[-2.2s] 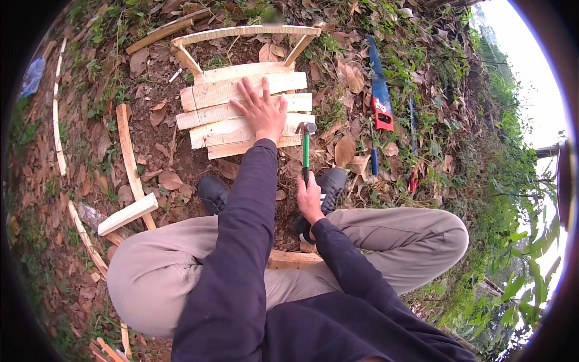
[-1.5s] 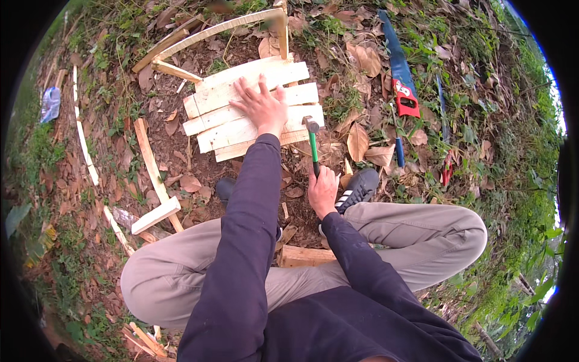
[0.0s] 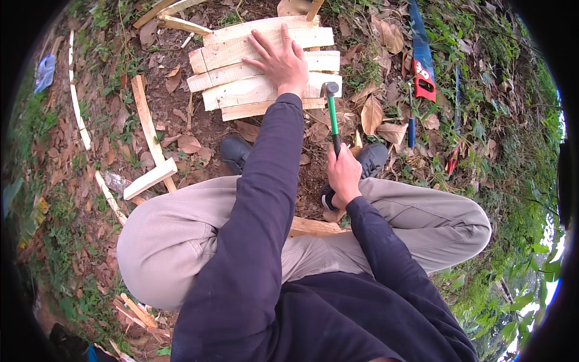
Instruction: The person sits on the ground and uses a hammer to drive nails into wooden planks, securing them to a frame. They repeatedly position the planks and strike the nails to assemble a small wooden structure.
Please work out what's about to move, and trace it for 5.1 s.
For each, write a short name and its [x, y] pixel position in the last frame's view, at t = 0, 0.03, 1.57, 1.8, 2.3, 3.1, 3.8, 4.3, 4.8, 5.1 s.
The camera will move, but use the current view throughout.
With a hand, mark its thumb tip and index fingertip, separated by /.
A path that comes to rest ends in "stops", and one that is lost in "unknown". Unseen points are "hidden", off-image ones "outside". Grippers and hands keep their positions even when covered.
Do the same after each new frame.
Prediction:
green-handled claw hammer: [333, 116] [333, 117] [324, 114] [322, 122] [323, 123] [373, 112] [356, 108] [364, 104] [343, 63] [344, 61]
small slatted wooden chair: [264, 62] [264, 62] [264, 62] [266, 58] [266, 58] [271, 49] stops
left hand: [295, 43]/[285, 24] [295, 41]/[286, 23] [297, 39]/[291, 21] [301, 41]/[296, 22] [301, 43]/[296, 23] [308, 46]/[296, 30] [312, 50]/[296, 27] [311, 50]/[294, 28] unknown
right hand: [330, 151]/[336, 151] [329, 149]/[335, 149] [323, 146]/[329, 150] [316, 142]/[322, 145] [318, 148]/[325, 149] [365, 129]/[370, 138] [354, 136]/[360, 139] [342, 116]/[347, 129] [322, 89]/[333, 89] [324, 86]/[335, 88]

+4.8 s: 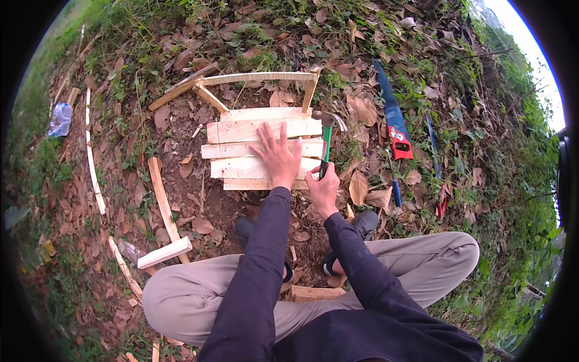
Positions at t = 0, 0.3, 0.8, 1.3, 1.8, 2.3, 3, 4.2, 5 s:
green-handled claw hammer: [326, 147] [326, 145] [326, 145] [327, 145] [353, 182] [332, 188] [336, 181] [359, 183] [343, 187]
right hand: [312, 172]/[320, 171] [313, 170]/[322, 169] [313, 167]/[319, 167] [314, 167]/[321, 166] [347, 197]/[343, 210] [337, 200]/[336, 214] [346, 192]/[351, 197] [357, 203]/[361, 210] [341, 204]/[345, 214]

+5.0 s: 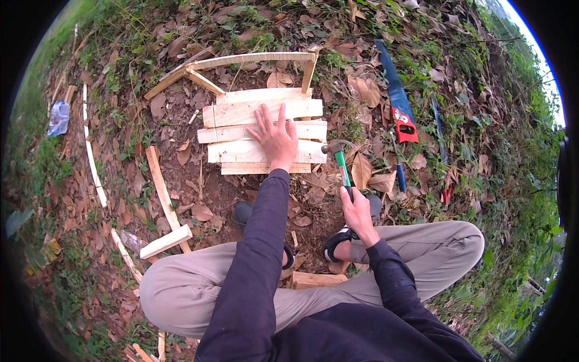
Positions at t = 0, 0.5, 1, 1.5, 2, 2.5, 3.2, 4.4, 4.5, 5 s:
green-handled claw hammer: [344, 171] [335, 164] [353, 166] [323, 183] [336, 177] [370, 149] [250, 39] [394, 46] [388, 52] [232, 101]
small slatted wooden chair: [262, 126] [262, 126] [262, 126] [262, 126] [261, 123] [265, 119] [258, 127] [347, 137] [356, 143] [266, 145]
notched wooden block: hidden hidden hidden hidden hidden hidden hidden [266, 108] [230, 88] [192, 98]
left hand: [290, 122]/[282, 105] [291, 121]/[283, 104] [291, 120]/[285, 103] [292, 119]/[287, 103] [287, 111]/[282, 96] [287, 114]/[283, 99] [268, 114]/[276, 122] [246, 131]/[229, 105] [223, 112]/[193, 89] [257, 162]/[256, 166]
right hand: [343, 189]/[347, 198] [343, 186]/[350, 190] [347, 191]/[355, 195] [335, 202]/[343, 203] [333, 200]/[341, 202] [361, 169]/[365, 176] [264, 56]/[273, 46] [436, 48]/[434, 43] [429, 56]/[424, 52] [280, 83]/[271, 83]

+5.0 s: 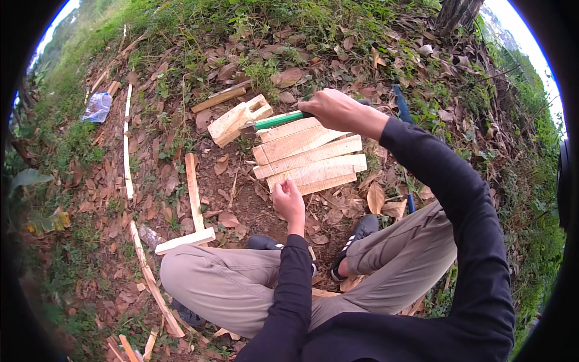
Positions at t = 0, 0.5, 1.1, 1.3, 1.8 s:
green-handled claw hammer: [280, 119] [257, 117] [257, 120] [259, 119] [282, 108]
small slatted wooden chair: [306, 152] [293, 156] [288, 156] [290, 156] [298, 158]
left hand: [289, 178]/[287, 183] [344, 176]/[342, 158] [351, 159]/[342, 145] [350, 162]/[340, 145] [331, 168]/[321, 161]
right hand: [317, 111]/[311, 110] [284, 116]/[282, 109] [278, 109]/[275, 109] [280, 108]/[276, 107] [303, 104]/[305, 96]

